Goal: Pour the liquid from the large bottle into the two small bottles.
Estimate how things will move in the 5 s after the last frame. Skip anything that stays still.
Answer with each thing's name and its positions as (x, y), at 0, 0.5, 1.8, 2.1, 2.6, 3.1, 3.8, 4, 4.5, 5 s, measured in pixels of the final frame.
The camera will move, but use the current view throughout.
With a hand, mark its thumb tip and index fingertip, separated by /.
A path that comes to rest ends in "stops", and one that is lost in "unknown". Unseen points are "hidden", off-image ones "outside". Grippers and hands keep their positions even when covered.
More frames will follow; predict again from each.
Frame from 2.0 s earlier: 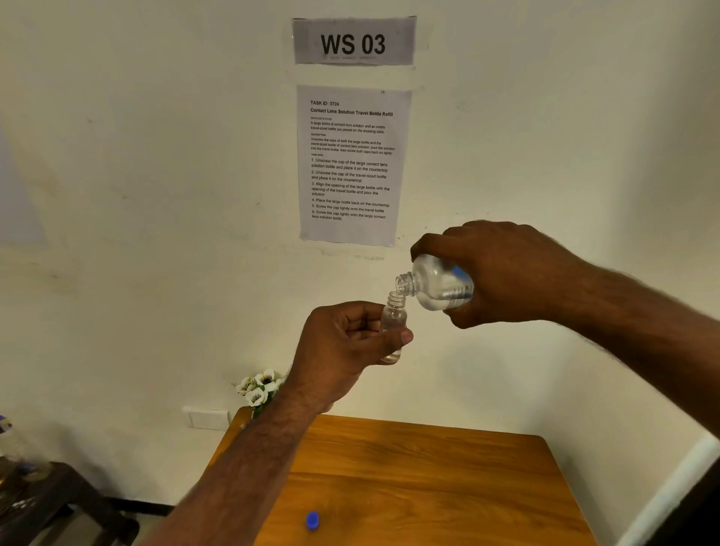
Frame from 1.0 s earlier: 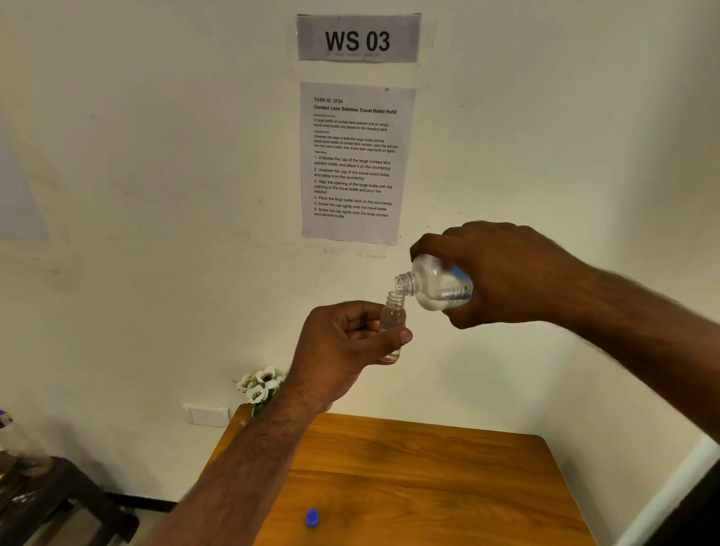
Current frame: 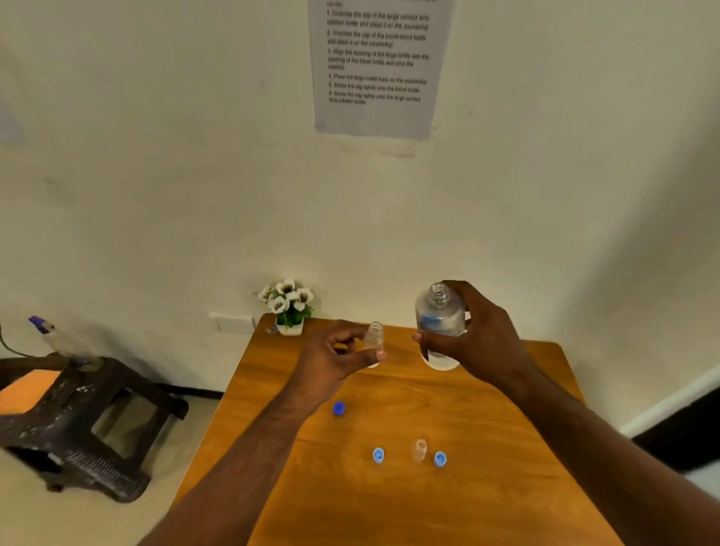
large clear bottle: (441, 324) (423, 376) (476, 396) (510, 407) (524, 398) (509, 304) (509, 193) (505, 191) (499, 186) (494, 184)
small clear bottle: (374, 342) (345, 426) (353, 444) (353, 444) (353, 444) (353, 444) hidden hidden hidden hidden
small clear bottle: (420, 450) (420, 450) (420, 450) (420, 449) (426, 421) (449, 305) (452, 221) (446, 224) (439, 229) (437, 230)
left hand: (382, 356)/(375, 333) (352, 440)/(347, 421) (421, 448)/(415, 412) (430, 458)/(419, 427) (438, 431)/(428, 418) (457, 314)/(450, 293) (463, 233)/(459, 209) (456, 235)/(449, 212) (450, 238)/(445, 215) (448, 238)/(445, 213)
right hand: (415, 337)/(436, 286) (399, 386)/(424, 347) (451, 408)/(478, 369) (488, 421)/(511, 380) (502, 409)/(517, 366) (475, 323)/(499, 269) (481, 242)/(492, 167) (480, 243)/(484, 164) (492, 235)/(476, 159) (493, 233)/(470, 156)

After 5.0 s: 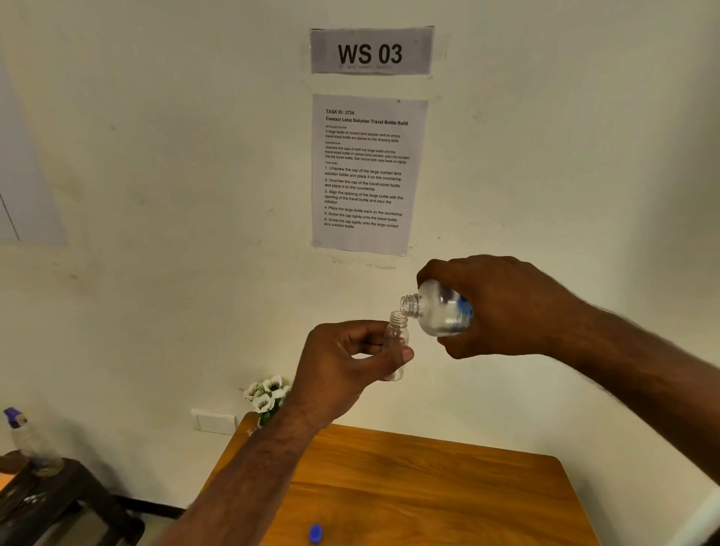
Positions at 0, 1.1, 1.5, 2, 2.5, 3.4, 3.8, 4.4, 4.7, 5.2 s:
small clear bottle: (395, 344) (392, 346) (392, 348) (392, 350) (393, 353) (389, 354) (387, 358) stops
left hand: (407, 351)/(403, 330) (403, 353)/(401, 331) (405, 356)/(402, 334) (405, 357)/(402, 335) (405, 359)/(402, 338) (400, 363)/(396, 340) stops
right hand: (444, 348)/(421, 286) (444, 344)/(414, 283) (444, 346)/(414, 285) (446, 345)/(416, 288) (446, 348)/(414, 289) (446, 351)/(414, 292) (444, 353)/(411, 294) stops

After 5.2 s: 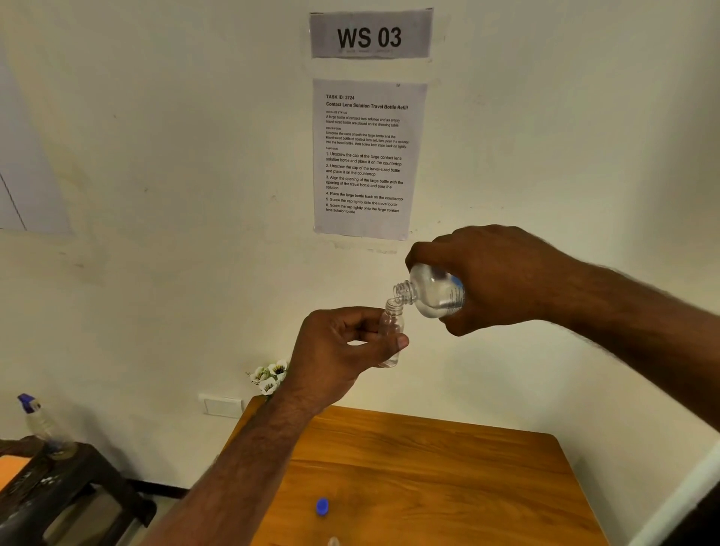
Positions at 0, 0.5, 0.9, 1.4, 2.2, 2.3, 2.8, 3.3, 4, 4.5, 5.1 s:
large clear bottle: (434, 290) (433, 291) (430, 293) (430, 293) (434, 293) (434, 294) (435, 294) (436, 295) (438, 294) (439, 297) (439, 328)
small clear bottle: (390, 332) (389, 333) (389, 335) (387, 335) (391, 335) (391, 334) (392, 335) (392, 336) (394, 335) (396, 337) (394, 354)
left hand: (402, 338)/(400, 317) (401, 339)/(397, 318) (401, 341)/(397, 319) (399, 341)/(396, 320) (403, 341)/(399, 321) (402, 341)/(399, 319) (401, 342)/(398, 322) (402, 343)/(399, 323) (406, 341)/(403, 320) (406, 344)/(404, 324) (405, 361)/(404, 343)
right hand: (445, 327)/(413, 274) (445, 327)/(412, 275) (443, 328)/(410, 276) (442, 330)/(409, 277) (448, 329)/(414, 280) (446, 329)/(414, 279) (447, 331)/(414, 279) (448, 331)/(415, 280) (452, 326)/(418, 277) (452, 331)/(420, 281) (429, 368)/(422, 309)

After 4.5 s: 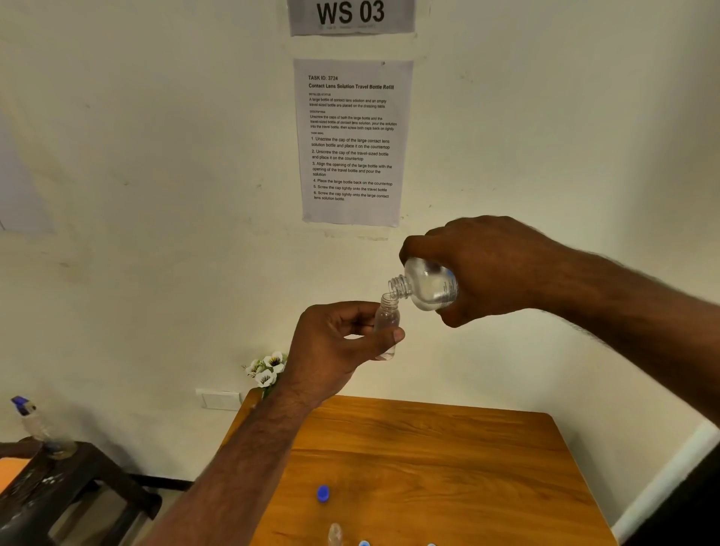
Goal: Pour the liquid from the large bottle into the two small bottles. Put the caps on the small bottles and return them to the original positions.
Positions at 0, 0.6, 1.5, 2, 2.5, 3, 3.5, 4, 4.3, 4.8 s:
large clear bottle: (429, 284) (429, 315) (468, 482) (474, 524) (451, 508) (359, 439) (286, 455) (285, 461) stops
small clear bottle: (387, 325) (386, 343) (391, 499) outside stops
left hand: (397, 333)/(394, 312) (396, 349)/(395, 331) (402, 513)/(391, 487) outside/(403, 535) outside/(396, 519) (353, 526)/(337, 485) (275, 533)/(266, 497) (269, 542)/(265, 505) (296, 545)/(292, 508) outside/(330, 512)
right hand: (443, 318)/(409, 267) (421, 356)/(412, 297) (447, 506)/(458, 449) outside/(467, 495) (437, 535)/(444, 481) (343, 463)/(357, 415) (274, 480)/(288, 438) (274, 486)/(297, 438) (334, 469)/(340, 448) outside/(361, 543)

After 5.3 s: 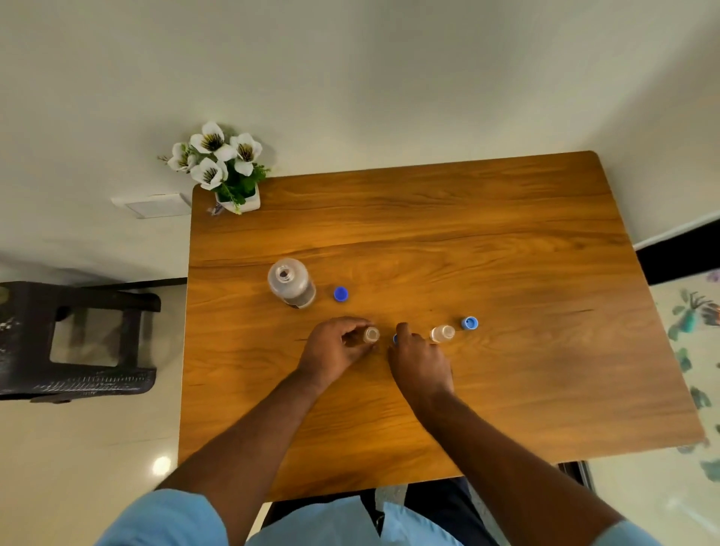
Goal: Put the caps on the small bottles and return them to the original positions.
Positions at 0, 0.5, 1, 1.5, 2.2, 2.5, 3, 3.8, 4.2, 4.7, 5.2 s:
small clear bottle: (369, 337) (376, 315) (463, 191) outside outside outside outside outside outside (597, 135) (556, 165)
light blue cap: (395, 338) (408, 351) (593, 133) hidden hidden hidden hidden hidden outside (616, 112) (567, 151)
left hand: (376, 346)/(374, 323) (386, 328)/(380, 301) (479, 218)/(477, 181) outside unknown
right hand: (395, 343)/(400, 333) (400, 362)/(399, 344) (568, 171)/(617, 111) unknown

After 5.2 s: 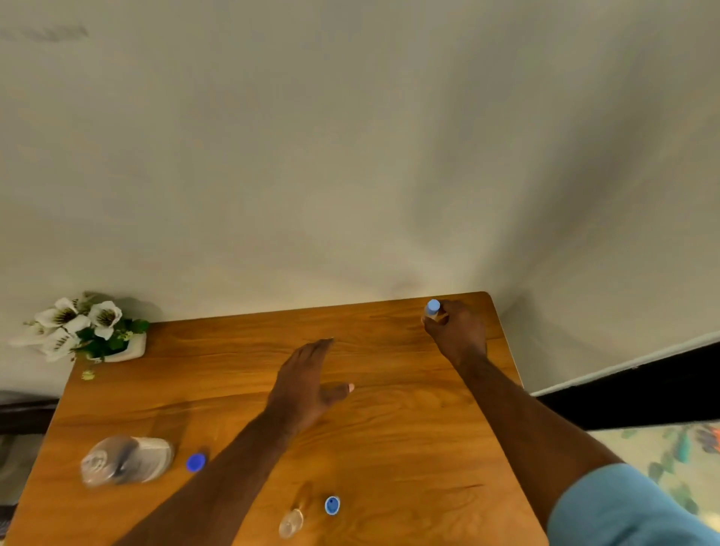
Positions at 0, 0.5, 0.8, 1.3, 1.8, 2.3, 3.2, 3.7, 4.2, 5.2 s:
small clear bottle: (291, 524) (291, 524) (291, 524) (291, 524) (290, 527) (248, 479) outside outside outside (228, 452)
light blue cap: (332, 505) (332, 505) (332, 505) (332, 505) (327, 510) (276, 476) outside outside hidden (241, 417)
left hand: (352, 382)/(330, 333) (345, 387)/(324, 342) (323, 405)/(307, 364) (252, 532)/(277, 493) (300, 543)/(297, 505) (260, 494)/(260, 466) outside/(50, 316) outside outside (247, 478)/(242, 391)
right hand: (424, 318)/(434, 309) (427, 326)/(434, 311) (431, 346)/(444, 328) (345, 512)/(335, 485) (322, 521)/(324, 500) (274, 499)/(272, 471) unknown

